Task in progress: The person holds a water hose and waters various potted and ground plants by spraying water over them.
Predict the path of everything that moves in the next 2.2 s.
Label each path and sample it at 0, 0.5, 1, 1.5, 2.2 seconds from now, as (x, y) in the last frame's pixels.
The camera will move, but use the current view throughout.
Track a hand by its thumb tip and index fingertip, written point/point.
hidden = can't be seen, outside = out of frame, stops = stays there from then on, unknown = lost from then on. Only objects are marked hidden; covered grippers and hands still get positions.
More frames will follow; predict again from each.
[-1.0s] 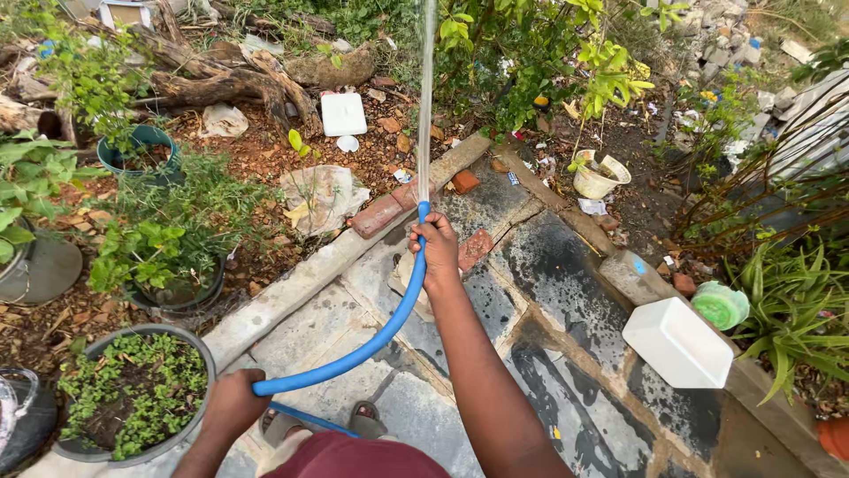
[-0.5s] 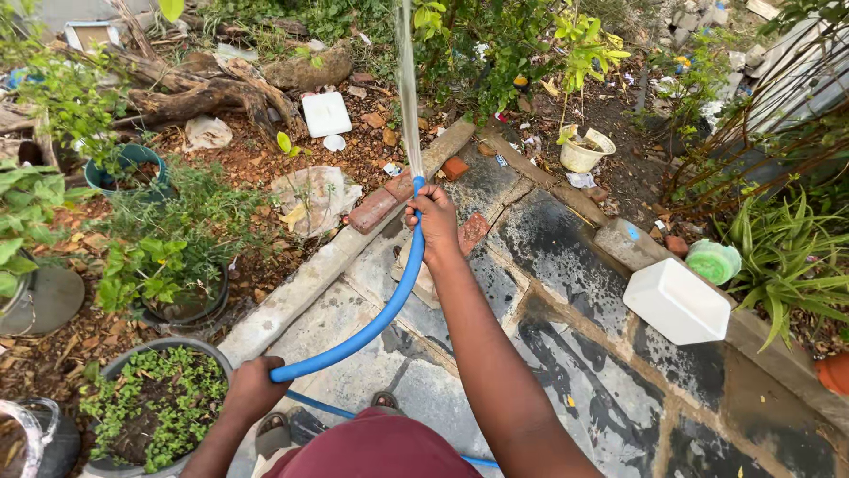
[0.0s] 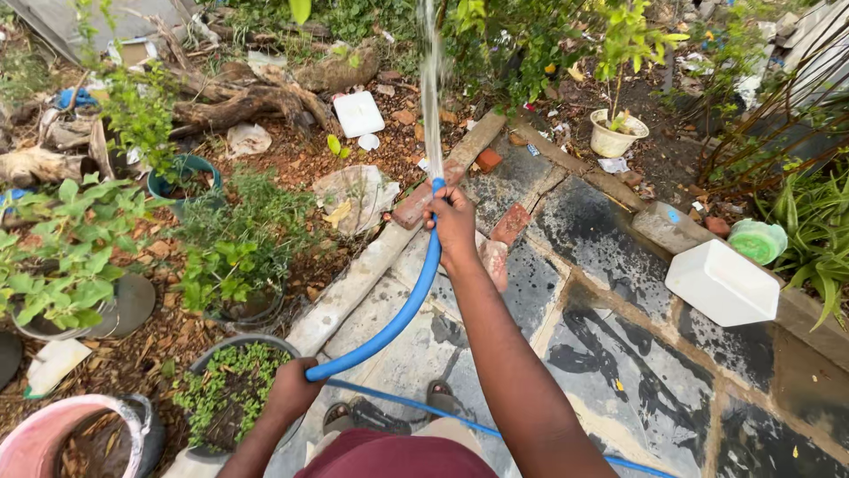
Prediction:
blue garden hose: (402, 319) (392, 324) (382, 335) (376, 339) (375, 343)
left hand: (325, 376)/(320, 378) (317, 385)/(309, 387) (310, 392)/(304, 397) (306, 398)/(298, 402) (308, 402)/(297, 407)
right hand: (431, 201)/(436, 197) (410, 206)/(416, 201) (401, 212)/(404, 207) (389, 215)/(393, 210) (391, 226)/(395, 222)

